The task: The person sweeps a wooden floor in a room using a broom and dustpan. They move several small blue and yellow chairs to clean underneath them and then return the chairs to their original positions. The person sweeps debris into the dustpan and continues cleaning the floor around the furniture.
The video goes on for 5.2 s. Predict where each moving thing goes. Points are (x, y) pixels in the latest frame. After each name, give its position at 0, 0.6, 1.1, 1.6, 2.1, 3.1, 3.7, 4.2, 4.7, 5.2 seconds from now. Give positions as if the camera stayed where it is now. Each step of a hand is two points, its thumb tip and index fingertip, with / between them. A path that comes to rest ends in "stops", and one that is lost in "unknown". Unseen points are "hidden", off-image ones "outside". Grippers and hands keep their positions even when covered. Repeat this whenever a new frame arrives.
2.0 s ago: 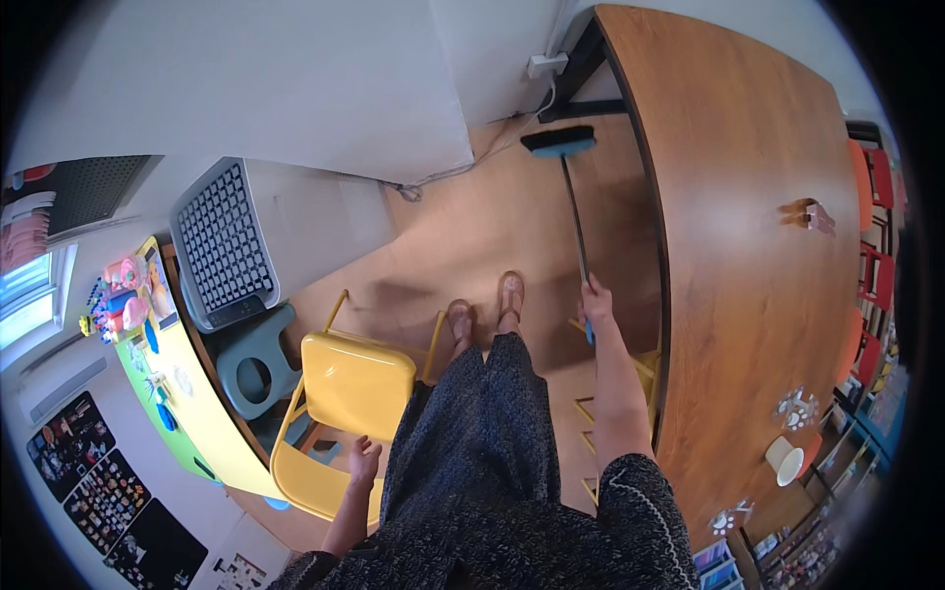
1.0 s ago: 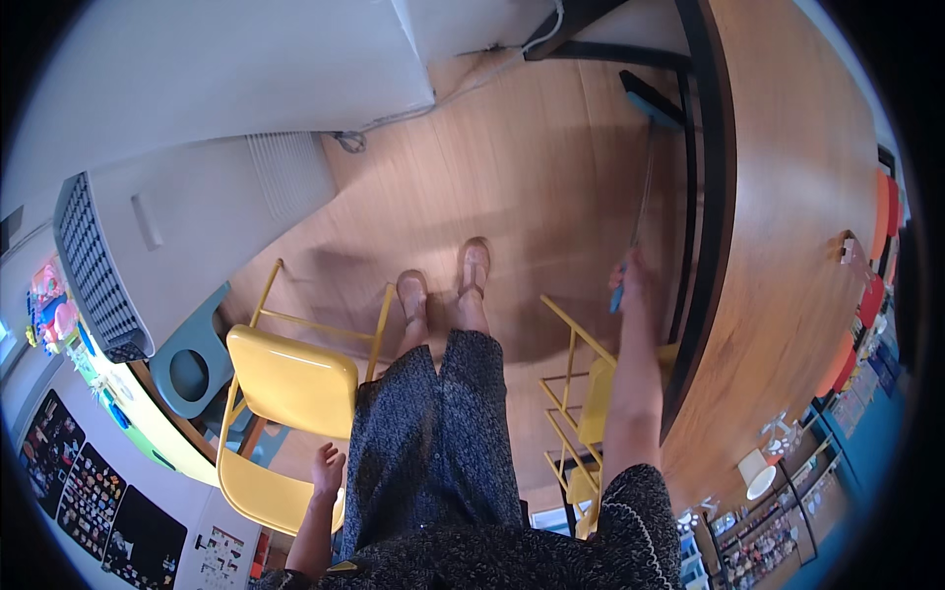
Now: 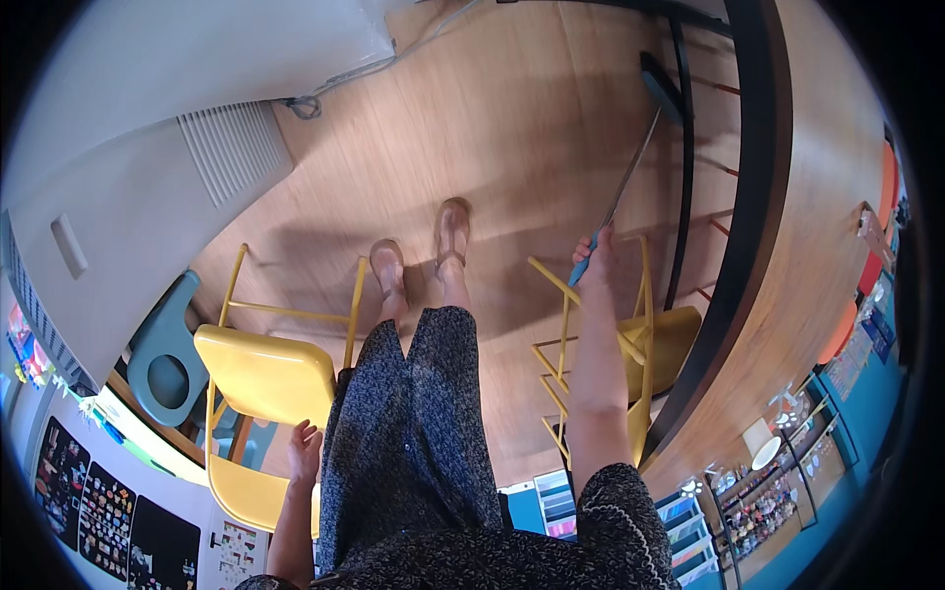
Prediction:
blue broom with black bristles: (632, 167) (535, 331) (555, 300) (493, 363) (512, 199) (472, 315) (473, 404) (485, 450) (457, 412) (490, 445)
yellow folding chair: (269, 398) (269, 398) (269, 398) (269, 398) (269, 398) (276, 399) (260, 397) (266, 403) (278, 448) (311, 463)
left hand: (319, 435)/(308, 423) (328, 434)/(318, 420) (318, 435)/(309, 422) (296, 420)/(289, 405) (280, 458)/(270, 445) (281, 498)/(286, 492) (275, 487)/(281, 477) (269, 481)/(271, 469) (260, 503)/(257, 491) (276, 503)/(269, 489)
right hand: (606, 225)/(599, 225) (517, 427)/(506, 432) (528, 342)/(512, 356) (472, 441)/(466, 425) (498, 285)/(512, 264) (471, 401)/(484, 377) (488, 465)/(493, 449) (472, 499)/(478, 488) (469, 453)/(477, 435) (484, 485)/(491, 475)

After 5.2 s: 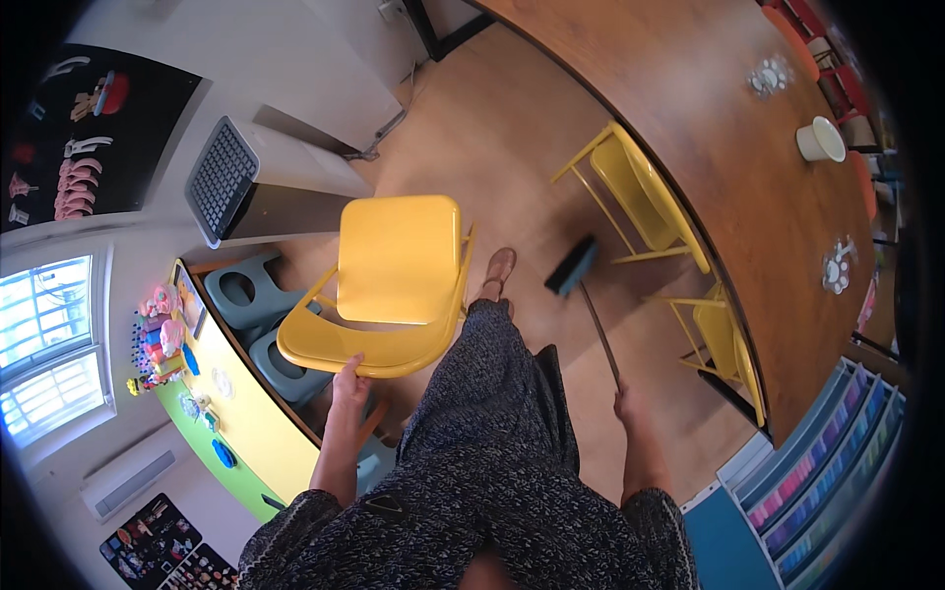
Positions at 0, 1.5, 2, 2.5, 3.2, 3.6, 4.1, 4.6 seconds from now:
blue broom with black bristles: (600, 330) (599, 337) (597, 342) (585, 369) (565, 398) (579, 365) (582, 225) (585, 162)
yellow folding chair: (391, 288) (457, 15) outside (491, 15) stops
yellow folding chair: (638, 192) (638, 192) (638, 192) (638, 192) (569, 182) (451, 204) (398, 221) (459, 198)
left hand: (357, 354)/(355, 348) (443, 35)/(437, 37) outside (647, 190)/(625, 209) (509, 159)/(505, 154) (349, 221)/(348, 221) (304, 254)/(274, 233) (571, 52)/(565, 25)
right hand: (618, 390)/(620, 374) (609, 395)/(605, 385) (592, 397)/(595, 385) (555, 408)/(566, 401) (530, 458)/(542, 449) (555, 436)/(570, 422) (573, 304)/(585, 288) (590, 191)/(593, 184)

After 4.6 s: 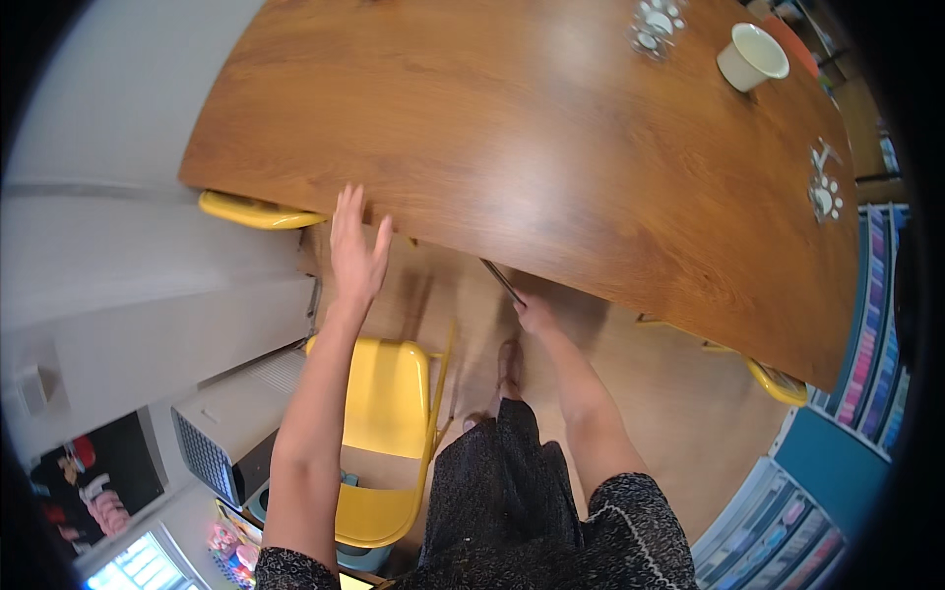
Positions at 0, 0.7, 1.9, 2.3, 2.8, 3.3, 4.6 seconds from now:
blue broom with black bristles: (495, 271) (546, 353) (506, 360) (574, 455) (561, 460) (591, 504) (586, 424)
left hand: (386, 220)/(359, 188) (429, 151)/(392, 129) (707, 285)/(711, 239) stops
right hand: (516, 302)/(515, 288) (550, 295)/(559, 276) (500, 421)/(505, 404) (549, 531)/(562, 516) (538, 548)/(551, 533) (557, 568)/(571, 556) (543, 496)/(556, 486)

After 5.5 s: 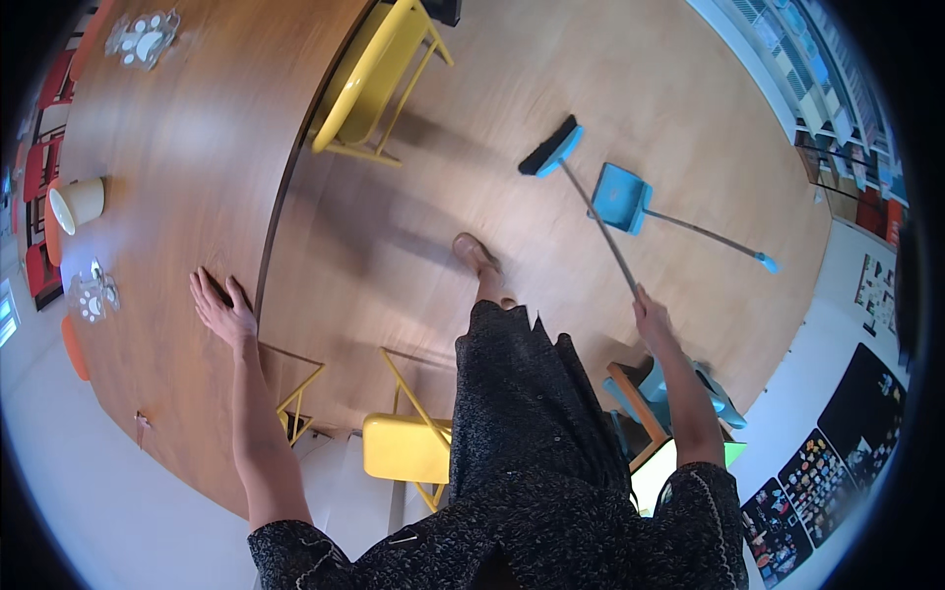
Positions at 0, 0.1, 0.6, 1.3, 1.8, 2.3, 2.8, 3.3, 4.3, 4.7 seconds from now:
blue broom with black bristles: (601, 224) (583, 228) (598, 229) (579, 166) (394, 177) (384, 171) (478, 162) (340, 191) (529, 182) (418, 161)
yellow folding chair: (372, 81) (372, 81) (389, 52) (365, 227) (392, 328) (331, 343) (279, 378) (285, 318) stops
left hand: (230, 277)/(199, 268) (221, 279)/(195, 273) (383, 73)/(357, 52) (344, 358)/(344, 339) (469, 409)/(456, 388) (370, 429)/(352, 419) (276, 423)/(253, 404) (258, 439)/(237, 430) (320, 77)/(285, 49) (328, 77)/(299, 40)
right hand: (633, 303)/(636, 284) (631, 319)/(632, 296) (650, 305)/(649, 285) (659, 257)/(655, 233) (473, 202)/(457, 185) (428, 186)/(418, 177) (579, 214)/(568, 196) (376, 192)/(369, 186) (597, 290)/(597, 263) (487, 203)/(479, 191)

